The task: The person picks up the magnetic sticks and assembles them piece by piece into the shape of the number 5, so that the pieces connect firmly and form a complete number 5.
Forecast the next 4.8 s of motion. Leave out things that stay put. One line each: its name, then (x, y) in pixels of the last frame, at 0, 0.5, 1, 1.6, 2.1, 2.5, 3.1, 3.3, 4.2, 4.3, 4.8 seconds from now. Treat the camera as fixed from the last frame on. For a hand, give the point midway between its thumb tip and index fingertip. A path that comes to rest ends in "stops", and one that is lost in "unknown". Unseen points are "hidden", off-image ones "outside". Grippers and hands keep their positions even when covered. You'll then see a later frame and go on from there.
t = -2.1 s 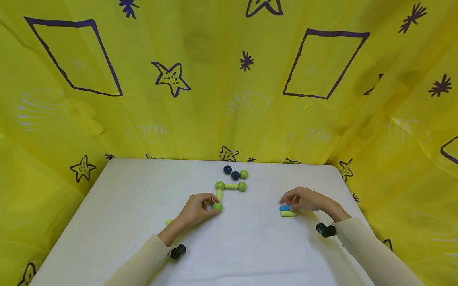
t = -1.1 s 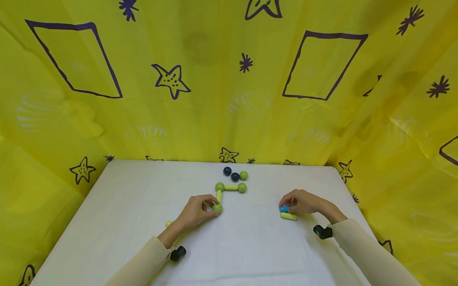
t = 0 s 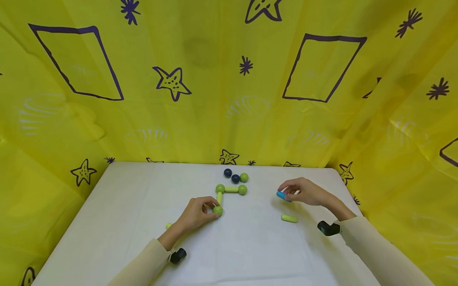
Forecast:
blue magnetic stick: (283, 196) (277, 197) (263, 201) (245, 205) (235, 209) (230, 210) stops
right hand: (285, 196) (280, 197) (265, 201) (246, 206) (237, 210) (232, 211) (232, 210) (232, 211) (239, 205) (242, 202) (253, 191)

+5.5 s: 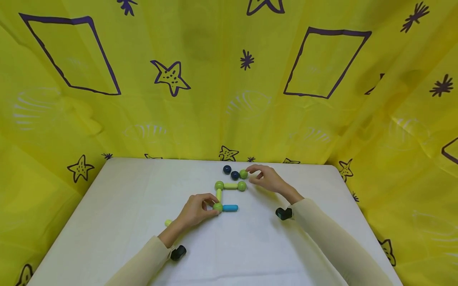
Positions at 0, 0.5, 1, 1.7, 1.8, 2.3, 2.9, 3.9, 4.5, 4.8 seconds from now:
green magnetic ball: (243, 174) (243, 174) (244, 173) (244, 174) (244, 174) (247, 175) (257, 183) (262, 197) (249, 204) (245, 206)
right hand: (251, 176) (248, 171) (245, 173) (245, 175) (245, 175) (249, 176) (261, 184) (264, 199) (252, 206) (248, 208)

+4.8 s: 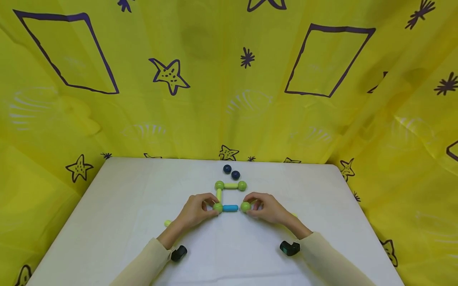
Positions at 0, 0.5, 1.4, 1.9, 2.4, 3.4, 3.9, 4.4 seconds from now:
right hand: (249, 209) (248, 209) (247, 207) (248, 207) (262, 206) (286, 211) (290, 215) (289, 216)

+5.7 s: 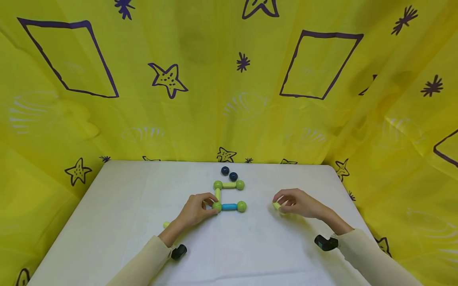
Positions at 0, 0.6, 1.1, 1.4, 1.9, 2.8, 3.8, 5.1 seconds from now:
light green magnetic stick: (278, 207) (266, 214) (254, 220) (249, 221) (245, 219) stops
right hand: (280, 207) (267, 214) (255, 220) (251, 220) (247, 218) (246, 218) (246, 220) (242, 181)

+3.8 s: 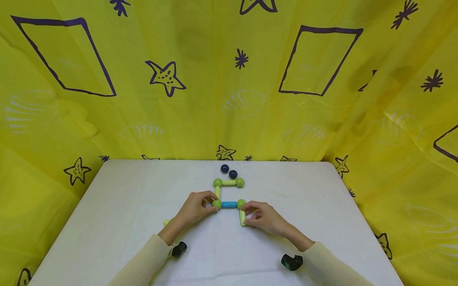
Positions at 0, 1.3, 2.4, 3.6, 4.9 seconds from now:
dark blue magnetic ball: (233, 174) (233, 174) (232, 175) (235, 173) (247, 182)
right hand: (246, 218) (242, 179) (235, 172) (238, 173) (250, 184)

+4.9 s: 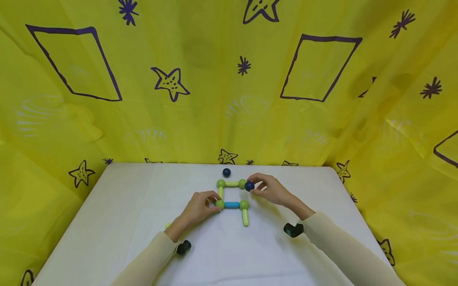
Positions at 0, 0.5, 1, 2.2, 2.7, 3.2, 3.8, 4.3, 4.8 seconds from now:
dark blue magnetic ball: (249, 186) (253, 199) (253, 214) (250, 228) stops
left hand: (225, 206) (225, 204) (225, 203) (225, 203) (226, 201) (239, 204) (248, 215) (250, 219) (251, 222)
right hand: (252, 188) (257, 200) (256, 216) (253, 229) stops

